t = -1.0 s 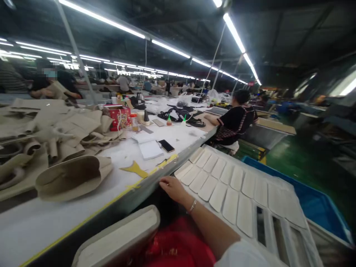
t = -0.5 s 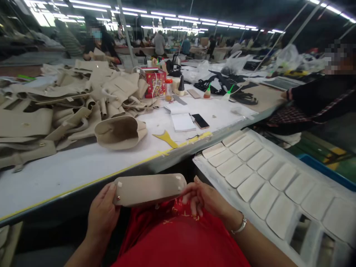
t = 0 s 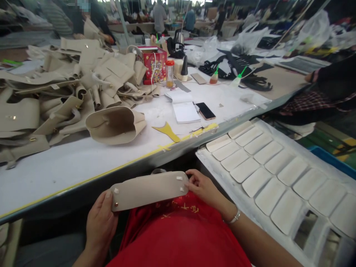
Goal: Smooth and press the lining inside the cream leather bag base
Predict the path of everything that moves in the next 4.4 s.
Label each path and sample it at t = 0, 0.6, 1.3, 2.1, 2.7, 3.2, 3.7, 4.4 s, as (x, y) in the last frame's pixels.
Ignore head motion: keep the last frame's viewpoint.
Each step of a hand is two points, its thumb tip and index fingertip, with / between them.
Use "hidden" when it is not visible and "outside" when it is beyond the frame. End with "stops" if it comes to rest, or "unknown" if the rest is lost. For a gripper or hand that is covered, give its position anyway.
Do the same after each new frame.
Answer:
right hand: (186, 184)/(185, 177) (185, 178)/(189, 185) (186, 179)/(189, 185) (186, 180)/(191, 185) (185, 179)/(190, 184) (184, 179)/(189, 185) (179, 179)/(188, 186) (176, 179)/(187, 187)

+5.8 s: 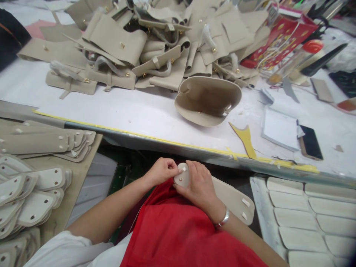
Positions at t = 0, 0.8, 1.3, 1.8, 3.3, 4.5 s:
left hand: (183, 171)/(176, 174) (183, 171)/(176, 174) (184, 170)/(177, 173) (183, 170)/(177, 174) (185, 169)/(179, 168) (200, 202)/(206, 175)
right hand: (179, 182)/(186, 163) (179, 181)/(185, 165) (180, 181)/(186, 164) (180, 181)/(185, 165) (180, 183)/(185, 165) (217, 210)/(223, 184)

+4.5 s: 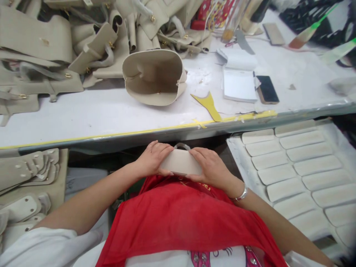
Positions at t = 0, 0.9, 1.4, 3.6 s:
cream leather bag with studded base: (180, 162) (182, 160) (183, 161) (216, 169)
left hand: (172, 175)/(174, 150) (216, 182)/(217, 156) (218, 183)/(218, 157) unknown
right hand: (188, 175)/(189, 153) (217, 166)/(212, 155) (218, 169)/(214, 157) (241, 173)/(230, 167)

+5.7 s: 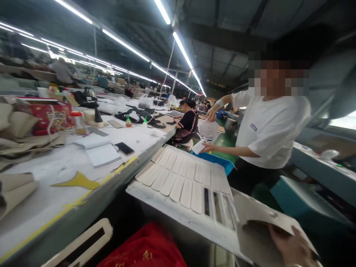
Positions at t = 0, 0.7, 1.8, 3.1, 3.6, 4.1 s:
small white fan: (208, 129) (208, 129) (193, 125) (189, 125) (166, 120) (144, 115)
white power bank: (199, 147) (199, 147) (199, 147) (173, 149) (164, 141) (123, 132)

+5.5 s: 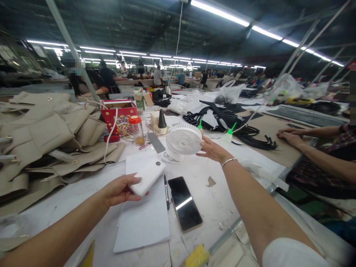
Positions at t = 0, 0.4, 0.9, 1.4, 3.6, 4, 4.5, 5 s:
small white fan: (184, 140) (183, 144) (181, 146) (175, 148) stops
white power bank: (147, 175) (144, 179) (143, 189) (151, 193) (169, 190) stops
black smartphone: (184, 202) (184, 202) (184, 202) (184, 202) (212, 222) (202, 224) stops
left hand: (142, 181)/(143, 174) (136, 187)/(140, 179) (132, 198)/(138, 189) (142, 206)/(146, 198) outside/(122, 231) unknown
right hand: (200, 143)/(196, 135) (199, 148)/(195, 139) (195, 145)/(195, 134) (203, 162)/(202, 157) (222, 256)/(241, 232) unknown

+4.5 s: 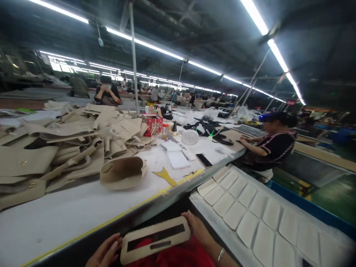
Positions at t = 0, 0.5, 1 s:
left hand: (116, 243)/(120, 235) (103, 253)/(106, 243) (122, 239)/(124, 232)

